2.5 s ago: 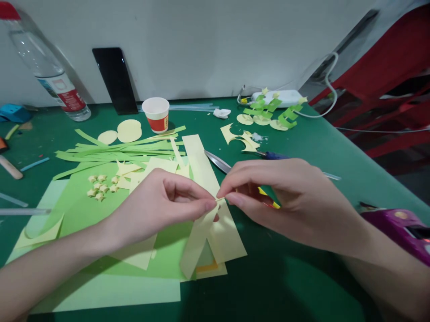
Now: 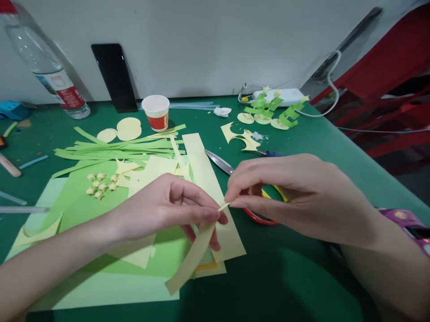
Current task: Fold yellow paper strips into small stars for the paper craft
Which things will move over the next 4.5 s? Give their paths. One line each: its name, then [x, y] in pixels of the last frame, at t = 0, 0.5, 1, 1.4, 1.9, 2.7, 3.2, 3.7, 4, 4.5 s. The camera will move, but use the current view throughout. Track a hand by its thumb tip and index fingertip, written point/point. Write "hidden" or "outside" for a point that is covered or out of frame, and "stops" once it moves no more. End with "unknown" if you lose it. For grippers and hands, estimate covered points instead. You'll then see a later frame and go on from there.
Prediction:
pale yellow paper strip: [197, 250] [205, 259] [210, 250] [220, 252] [218, 247] [219, 238] [229, 222] [232, 216] [239, 210] [237, 219]
left hand: [223, 215]/[228, 228] [227, 221]/[232, 232] [227, 215]/[233, 228] [233, 219]/[238, 240] [240, 228]/[247, 247] [234, 226]/[236, 237] [239, 235]/[237, 248] [232, 231]/[242, 236] [233, 234]/[241, 233] [234, 243]/[246, 247]
right hand: [225, 199]/[231, 212] [226, 198]/[237, 213] [226, 200]/[239, 218] [228, 201]/[245, 221] [237, 205]/[247, 220] [246, 197]/[251, 211] [247, 197]/[253, 213] [249, 198]/[252, 211] [253, 197]/[256, 205] [247, 194]/[259, 210]

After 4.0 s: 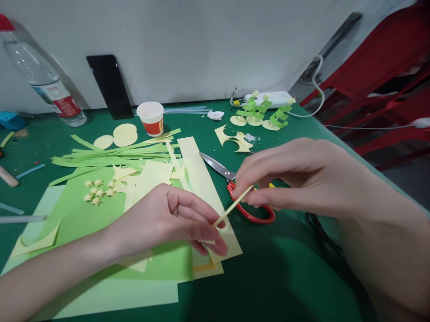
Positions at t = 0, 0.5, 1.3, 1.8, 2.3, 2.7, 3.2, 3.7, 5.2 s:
pale yellow paper strip: [228, 210] [227, 219] [176, 166] [172, 179] [167, 189] [188, 189] [178, 192] [196, 183] [209, 195]
left hand: [224, 234]/[230, 232] [225, 242]/[235, 245] [197, 185]/[203, 194] [200, 200]/[213, 205] [197, 196]/[212, 205] [203, 203]/[212, 222] [200, 198]/[210, 206] [181, 183]/[183, 180] [177, 187]/[179, 194]
right hand: [239, 198]/[244, 206] [235, 195]/[246, 210] [229, 159]/[215, 166] [201, 207]/[190, 213] [208, 213]/[205, 216] [211, 224]/[206, 231] [206, 207]/[201, 218] [224, 193]/[226, 214] [232, 210]/[237, 220]

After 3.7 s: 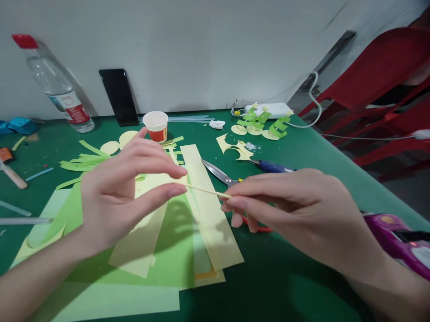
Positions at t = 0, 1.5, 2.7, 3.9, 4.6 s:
pale yellow paper strip: [202, 189] [213, 200] [213, 206] [225, 199] [207, 209]
left hand: [188, 189]/[191, 186] [183, 193]/[185, 199] [186, 214]/[198, 213] unknown
right hand: [226, 199]/[228, 219] [234, 216]/[239, 225] [225, 208]/[239, 231] [243, 195]/[246, 214] [217, 211]/[203, 221]

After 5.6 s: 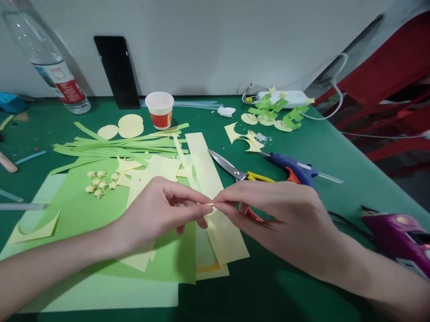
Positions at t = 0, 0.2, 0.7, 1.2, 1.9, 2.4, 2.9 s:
pale yellow paper strip: [210, 205] [210, 208] [200, 212] [198, 210] [200, 208] [197, 205] [197, 203]
blue hot glue gun: [296, 169] [296, 169] [296, 169] [296, 169] [296, 169] [306, 168] [310, 168]
left hand: [214, 211]/[226, 209] [211, 210]/[225, 209] [200, 213]/[206, 221] [198, 213]/[203, 219] [198, 211]/[202, 217] [198, 209]/[201, 212] [197, 207]/[201, 207]
right hand: [221, 203]/[217, 220] [217, 205]/[216, 218] [205, 207]/[204, 215] [201, 208]/[202, 215] [205, 209]/[206, 218] [294, 172]/[319, 189] [297, 176]/[298, 178]

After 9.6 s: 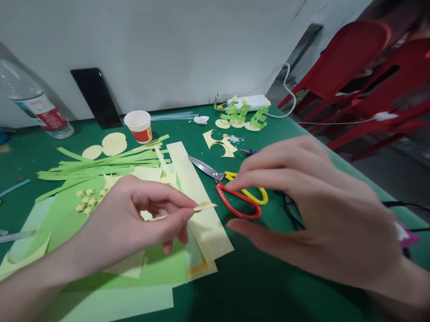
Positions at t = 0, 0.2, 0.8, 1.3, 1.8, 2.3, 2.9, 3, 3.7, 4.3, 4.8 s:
pale yellow paper strip: [199, 208] [195, 216] [197, 225] [199, 224] [201, 226] [202, 228] [203, 229] [203, 229] [195, 216] [196, 213] [197, 212]
left hand: [192, 215]/[205, 226] [193, 224]/[202, 232] [187, 229]/[203, 245] [192, 230]/[200, 247] [194, 233]/[206, 247] [195, 238]/[208, 256] [194, 235]/[205, 256] [194, 237]/[206, 257] [190, 224]/[197, 237] stops
right hand: [229, 209]/[230, 194] [210, 212]/[209, 209] [205, 216]/[208, 225] [200, 219]/[204, 220] [209, 222]/[214, 222] [210, 220]/[216, 226] [208, 223]/[215, 232] [207, 225]/[214, 233] [225, 190]/[219, 200] [219, 198]/[213, 199] [211, 188]/[210, 192]

